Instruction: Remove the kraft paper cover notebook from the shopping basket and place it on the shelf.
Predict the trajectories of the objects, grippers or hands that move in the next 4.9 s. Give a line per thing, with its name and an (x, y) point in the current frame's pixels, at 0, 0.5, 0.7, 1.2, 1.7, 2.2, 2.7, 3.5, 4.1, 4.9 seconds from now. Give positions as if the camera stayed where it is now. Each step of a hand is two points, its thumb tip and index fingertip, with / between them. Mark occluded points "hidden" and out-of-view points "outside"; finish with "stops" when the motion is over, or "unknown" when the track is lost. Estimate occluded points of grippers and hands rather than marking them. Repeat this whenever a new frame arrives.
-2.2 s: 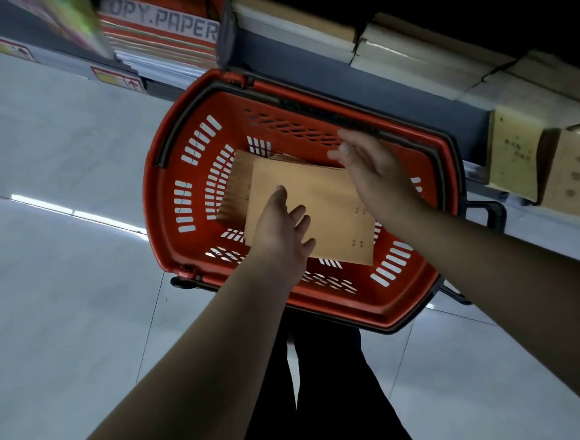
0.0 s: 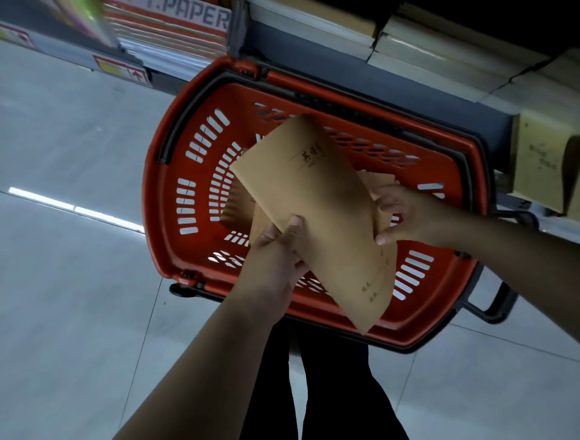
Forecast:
kraft paper cover notebook: (319, 218) (337, 209) (354, 193) hidden hidden hidden hidden hidden hidden hidden
left hand: (299, 218)/(302, 207) (262, 175)/(283, 166) (253, 133)/(266, 133) (188, 34)/outside unknown
right hand: (372, 244)/(368, 191) (418, 226)/(413, 212) (460, 223)/(458, 207) outside unknown

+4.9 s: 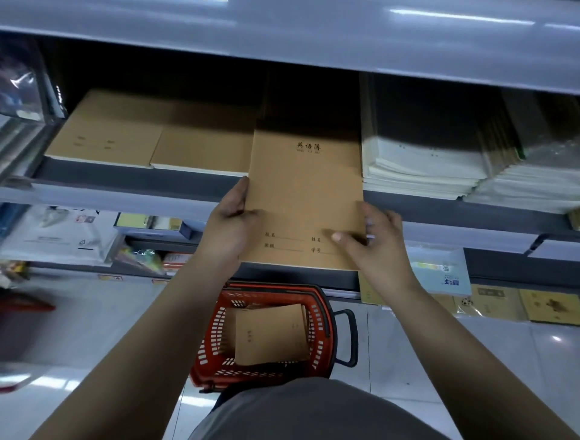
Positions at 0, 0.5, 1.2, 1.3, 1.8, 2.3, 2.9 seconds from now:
kraft paper cover notebook: (304, 191) (310, 164) (313, 132) (313, 130) (312, 127) (291, 145) hidden
left hand: (255, 212)/(259, 173) (266, 221)/(265, 189) (263, 174)/(256, 155) (263, 171)/(255, 152) (259, 177)/(261, 155) (242, 205)/(242, 175) (230, 289)/(237, 273)
right hand: (332, 232)/(356, 202) (332, 231)/(357, 212) (354, 185)/(360, 185) (354, 183)/(362, 187) (355, 175)/(361, 187) (349, 208)/(359, 205) (267, 296)/(277, 286)

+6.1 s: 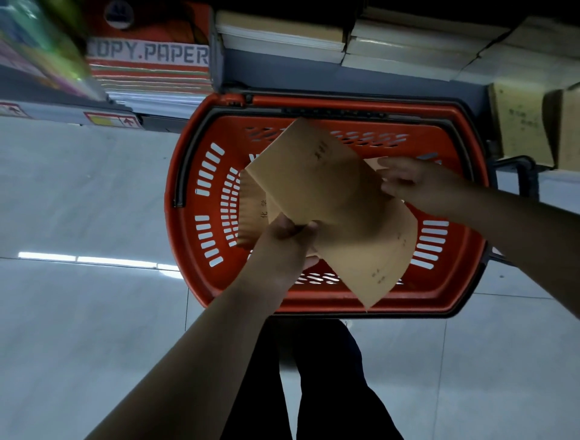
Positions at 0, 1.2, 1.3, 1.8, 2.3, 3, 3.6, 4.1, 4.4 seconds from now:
kraft paper cover notebook: (333, 207) (348, 120) (374, 85) hidden hidden hidden hidden hidden hidden
left hand: (317, 225)/(321, 211) (120, 11)/outside outside unknown
right hand: (382, 186)/(377, 158) outside outside unknown

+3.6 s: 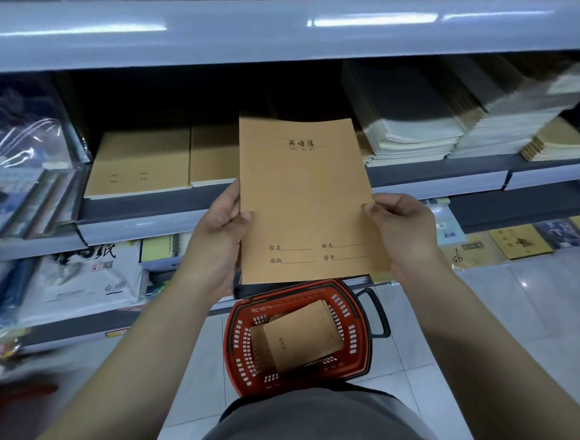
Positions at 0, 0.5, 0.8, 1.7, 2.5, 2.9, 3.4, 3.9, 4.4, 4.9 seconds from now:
kraft paper cover notebook: (306, 198) (319, 182) (331, 174) (324, 142) (319, 130) (320, 126) (320, 124) (320, 131) stops
left hand: (250, 213)/(259, 178) (277, 193)/(277, 169) (305, 209)/(300, 175) (302, 187)/(295, 165) (292, 169)/(277, 145) (289, 163)/(282, 146) (281, 161)/(283, 152) (282, 140)/(279, 134) (221, 209)/(236, 192) (235, 251)/(249, 237)
right hand: (369, 201)/(369, 195) (375, 176)/(374, 171) (378, 176)/(379, 171) (370, 182)/(375, 159) (360, 157)/(374, 156) (362, 152)/(373, 153) (380, 155)/(386, 158) (379, 128)/(357, 130) (324, 195)/(303, 184) (304, 241)/(290, 228)

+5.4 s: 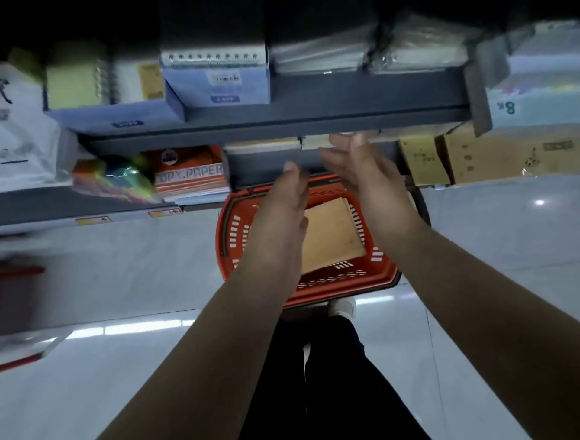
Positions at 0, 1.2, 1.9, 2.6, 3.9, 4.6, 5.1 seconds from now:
kraft paper cover notebook: (324, 236) (314, 239) (312, 237) (313, 231) (303, 212) (324, 177) (359, 176)
left hand: (294, 161)/(318, 158) (301, 255)/(312, 269) (306, 261)/(312, 260) (311, 237)/(312, 234) (260, 208)/(265, 203) (227, 194)/(222, 130) (206, 217)/(200, 95)
right hand: (359, 136)/(329, 135) (304, 224)/(306, 207) (309, 227)/(313, 205) (316, 218)/(320, 200) (361, 222)/(347, 214) (427, 215)/(419, 183) (531, 232)/(535, 189)

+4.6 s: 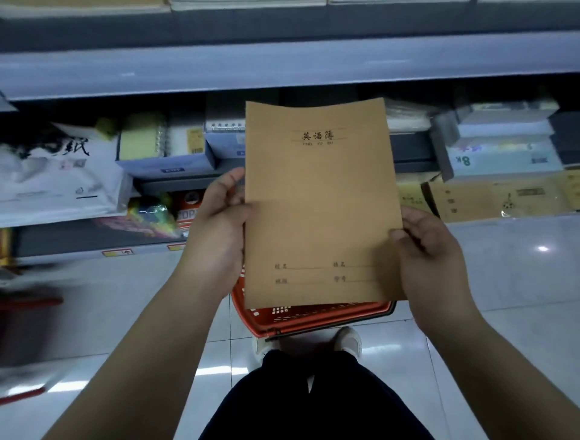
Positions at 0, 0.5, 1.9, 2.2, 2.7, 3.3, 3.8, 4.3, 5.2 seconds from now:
kraft paper cover notebook: (322, 203) (344, 195) outside outside outside outside outside outside outside
left hand: (254, 213)/(253, 171) (250, 218)/(251, 151) (400, 18)/outside (419, 33)/outside (398, 40)/outside outside outside outside outside
right hand: (396, 231)/(388, 207) (444, 229)/(437, 202) outside outside (486, 75)/outside outside outside outside/(482, 7) outside/(434, 9)

